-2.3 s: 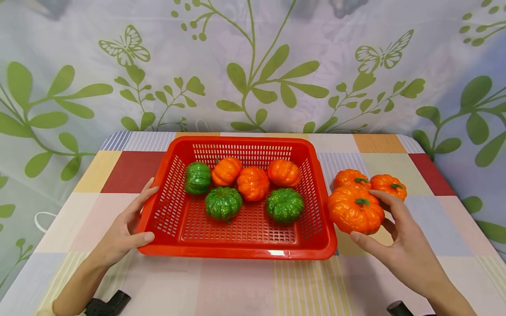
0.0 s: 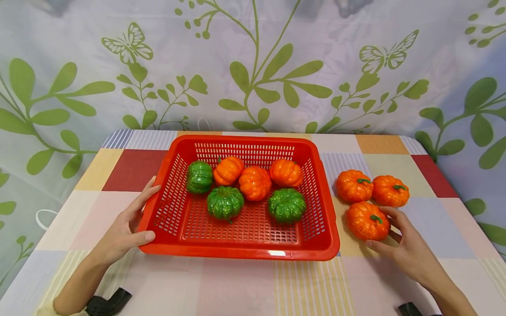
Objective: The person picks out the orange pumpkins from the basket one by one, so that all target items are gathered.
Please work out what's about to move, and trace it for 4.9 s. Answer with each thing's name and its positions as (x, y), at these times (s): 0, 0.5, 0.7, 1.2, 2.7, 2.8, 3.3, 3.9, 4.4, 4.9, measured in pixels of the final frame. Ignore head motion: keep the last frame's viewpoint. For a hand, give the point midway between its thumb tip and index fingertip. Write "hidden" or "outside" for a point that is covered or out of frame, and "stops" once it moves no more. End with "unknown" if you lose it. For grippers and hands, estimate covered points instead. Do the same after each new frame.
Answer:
orange pumpkin: (255, 183) (255, 183) (255, 183) (255, 183) (255, 183) (255, 183) (255, 183) (253, 183) (253, 192) (255, 194)
right hand: (376, 224) (377, 225) (380, 222) (388, 220) (277, 178) (268, 172) (249, 174) (248, 180) (250, 189) (253, 191)

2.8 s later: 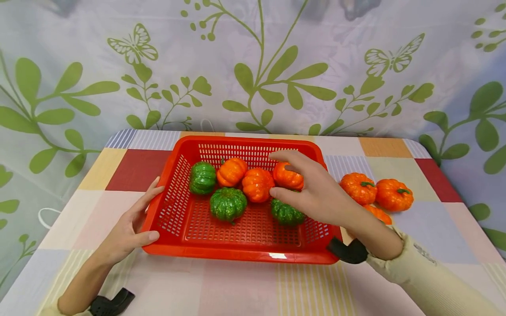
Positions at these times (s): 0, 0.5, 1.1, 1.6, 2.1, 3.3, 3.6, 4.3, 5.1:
orange pumpkin: (258, 185) (258, 185) (256, 184) (256, 194) (258, 195) (256, 205) (255, 200) (261, 198) (292, 209)
right hand: (272, 174) (252, 175) (252, 182) (253, 191) (256, 193) (256, 203) (254, 197) (261, 195) (296, 212)

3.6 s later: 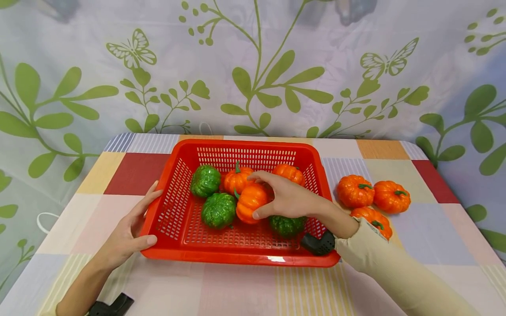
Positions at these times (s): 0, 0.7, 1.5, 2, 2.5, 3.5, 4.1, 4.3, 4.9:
orange pumpkin: (254, 203) (259, 200) (291, 210) (331, 223) (366, 226) (424, 224) (413, 230) stops
right hand: (252, 200) (259, 198) (294, 214) (339, 230) (377, 237) (437, 228) (425, 235) (422, 233) (421, 230)

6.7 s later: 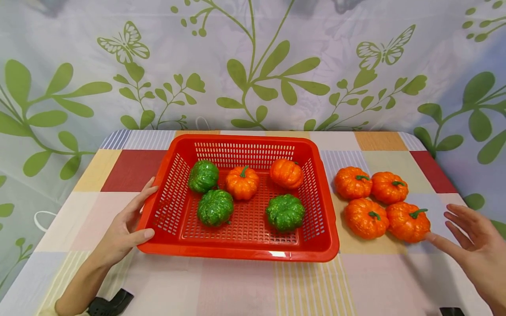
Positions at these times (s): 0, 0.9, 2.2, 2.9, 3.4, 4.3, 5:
right hand: (443, 220) (376, 192) (244, 167) (241, 177) (235, 180) (234, 181) (233, 173)

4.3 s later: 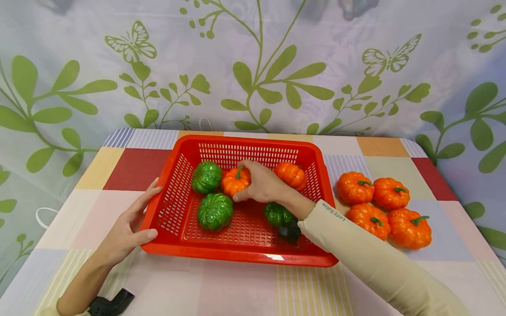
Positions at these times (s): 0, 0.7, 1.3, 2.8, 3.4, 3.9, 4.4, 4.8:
orange pumpkin: (236, 183) (238, 178) (235, 175) (280, 216) (312, 239) (359, 240) (390, 253) (388, 266)
right hand: (237, 183) (237, 175) (235, 171) (281, 213) (315, 240) (367, 237) (402, 250) (401, 264)

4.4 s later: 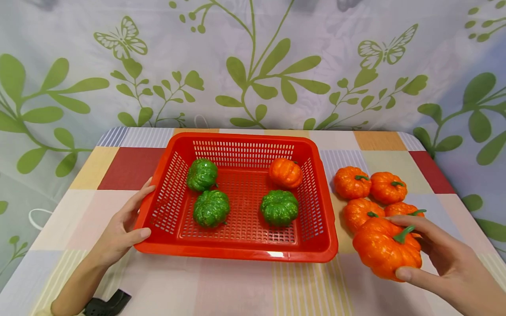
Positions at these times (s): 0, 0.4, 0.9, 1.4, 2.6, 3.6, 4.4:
orange pumpkin: (387, 248) (385, 261) (382, 261) (379, 262) stops
right hand: (398, 245) (398, 259) (394, 261) (390, 261) (391, 260) (402, 245) (324, 193)

